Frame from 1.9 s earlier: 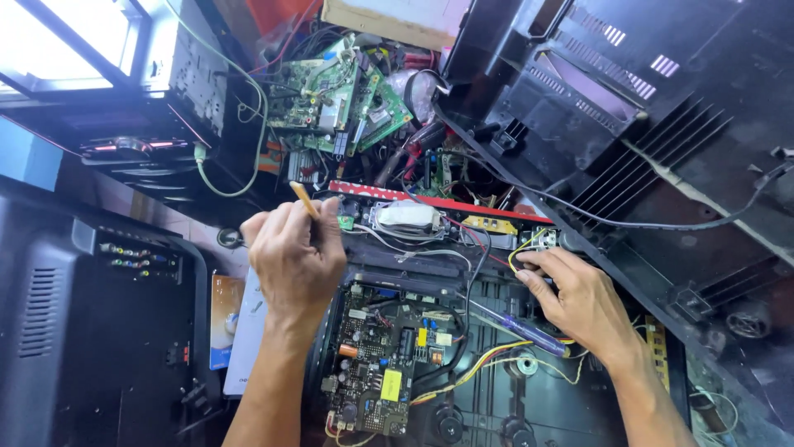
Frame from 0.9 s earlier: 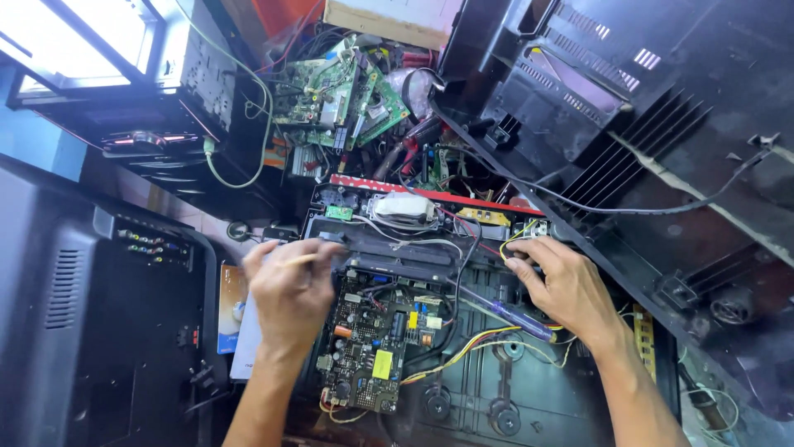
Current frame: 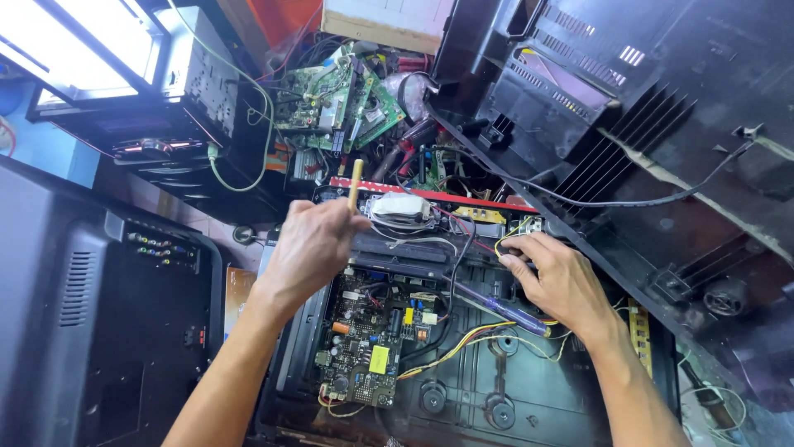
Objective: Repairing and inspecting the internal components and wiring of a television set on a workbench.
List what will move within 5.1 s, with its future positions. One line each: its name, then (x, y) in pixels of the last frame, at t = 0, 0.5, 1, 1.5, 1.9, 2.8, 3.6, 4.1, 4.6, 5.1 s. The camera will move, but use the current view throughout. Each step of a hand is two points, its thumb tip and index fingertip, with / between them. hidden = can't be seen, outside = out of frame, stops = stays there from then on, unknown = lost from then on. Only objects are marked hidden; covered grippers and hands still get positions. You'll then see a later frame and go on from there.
small wooden-handled paintbrush: (354, 196) (341, 209) (307, 237) (368, 229) (328, 219) (313, 278) (284, 281) (291, 267) (281, 251) (289, 241)
left hand: (368, 222)/(352, 230) (361, 224)/(342, 233) (336, 241)/(336, 247) (393, 239)/(384, 252) (348, 224)/(337, 231) (336, 258)/(329, 256) (313, 260)/(311, 261) (321, 253)/(319, 265) (307, 240)/(300, 251) (340, 233)/(324, 248)

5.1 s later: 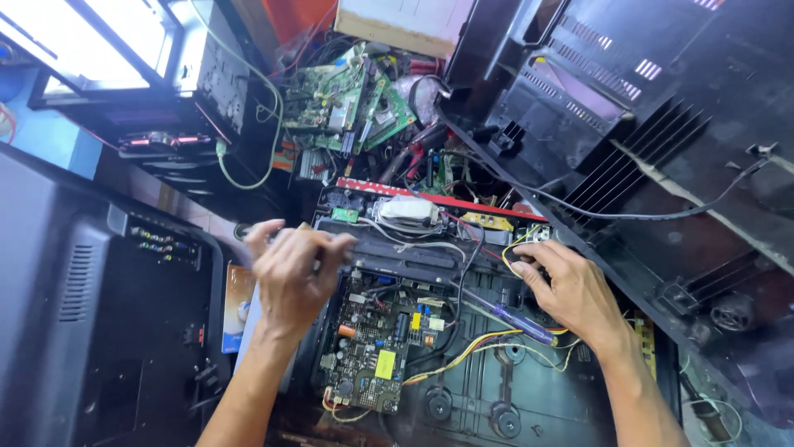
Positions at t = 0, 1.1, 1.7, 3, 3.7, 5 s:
small wooden-handled paintbrush: (301, 242) (281, 258) (272, 239) (389, 251) (344, 233) (290, 231)
left hand: (353, 235)/(337, 250) (315, 242)/(314, 246) (301, 236)/(300, 239) (413, 233)/(404, 229) (369, 226)/(370, 236) (313, 227)/(320, 224)

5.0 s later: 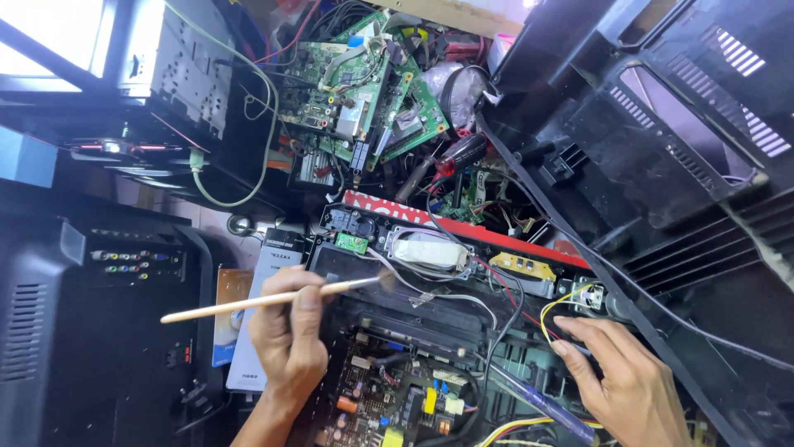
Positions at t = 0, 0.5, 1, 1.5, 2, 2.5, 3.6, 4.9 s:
small wooden-handled paintbrush: (279, 298) (315, 313) (321, 339) (406, 298) (461, 294) (436, 276) (443, 285) (409, 269)
left hand: (309, 292)/(318, 286) (363, 312)/(364, 318) (356, 307)/(349, 318) (448, 304)/(433, 304) (497, 301)/(492, 302) (466, 279)/(453, 278) (469, 290)/(459, 287) (417, 259)/(404, 260)

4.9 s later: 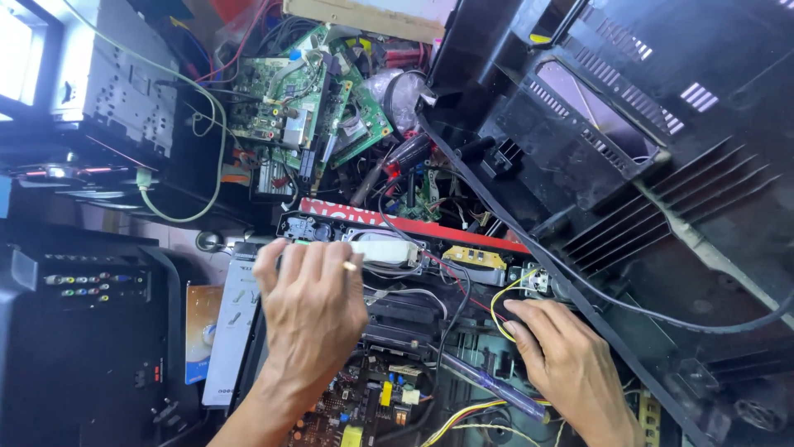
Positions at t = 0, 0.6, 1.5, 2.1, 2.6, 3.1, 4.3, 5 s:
small wooden-handled paintbrush: (352, 267) (389, 291) (475, 329) (461, 304) (448, 305) (474, 331) (461, 289) (446, 300)
left hand: (358, 257)/(348, 259) (420, 291)/(412, 290) (497, 336)/(491, 326) (488, 317)/(480, 311) (479, 304)/(451, 306) (489, 314)/(475, 317) (482, 295)/(477, 304) (479, 296)/(472, 300)
right hand: (510, 326)/(504, 304) (516, 323)/(509, 297) (514, 324)/(511, 303) (515, 323)/(513, 303) (529, 323)/(515, 300) (533, 322)/(517, 299) (552, 317)/(540, 288) (651, 347)/(648, 312)

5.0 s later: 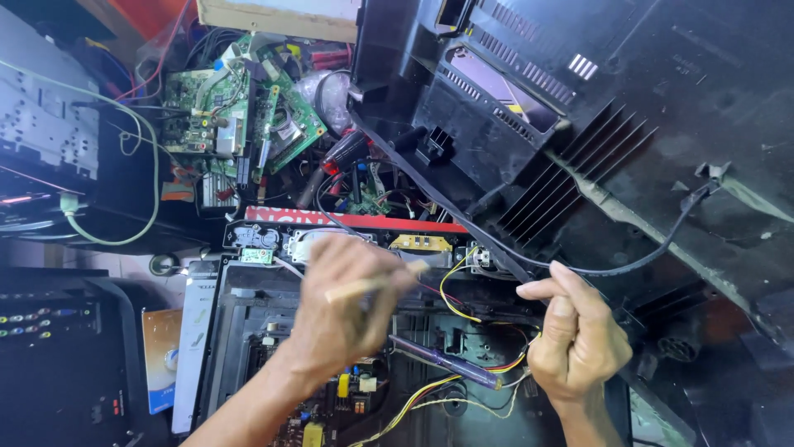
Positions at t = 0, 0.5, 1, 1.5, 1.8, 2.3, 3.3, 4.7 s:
small wooden-handled paintbrush: (378, 282) (446, 299) (412, 267) (434, 285) (439, 283) (459, 307) (381, 243) (389, 252)
left hand: (409, 274)/(404, 279) (465, 309)/(474, 298) (430, 256)/(416, 283) (461, 288)/(454, 297) (455, 277)/(449, 295) (479, 309)/(472, 305) (407, 242)/(404, 245) (401, 241)/(401, 259)
right hand: (564, 299)/(560, 268) (599, 314)/(598, 283) (595, 311)/(597, 278) (581, 303)/(584, 273) (580, 303)/(582, 273) (581, 300)/(583, 273) (566, 297)/(566, 275) (451, 305)/(456, 282)

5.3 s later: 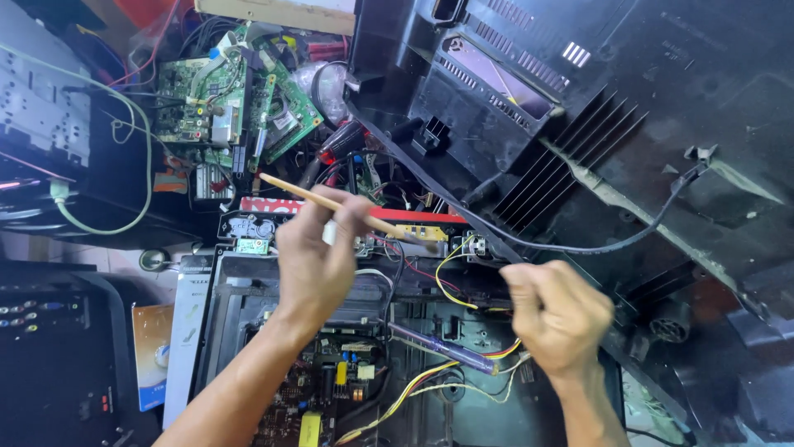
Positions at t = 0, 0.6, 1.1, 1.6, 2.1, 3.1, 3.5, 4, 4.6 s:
small wooden-handled paintbrush: (350, 214) (451, 298) (446, 276) (419, 247) (411, 250) (434, 247) (458, 243) (465, 257) (455, 259)
left hand: (360, 203)/(363, 210) (471, 307)/(479, 292) (466, 284)/(460, 279) (440, 254)/(427, 258) (436, 248)/(426, 250) (449, 249)/(442, 253) (478, 252)/(479, 257) (480, 256)/(478, 267) (468, 255)/(468, 258)
right hand: (512, 268)/(508, 275) (576, 280)/(544, 244) (581, 270)/(557, 246) (575, 267)/(551, 252) (565, 262)/(544, 246) (602, 258)/(571, 236) (590, 258)/(564, 234) (585, 256)/(563, 233) (583, 254)/(555, 237)

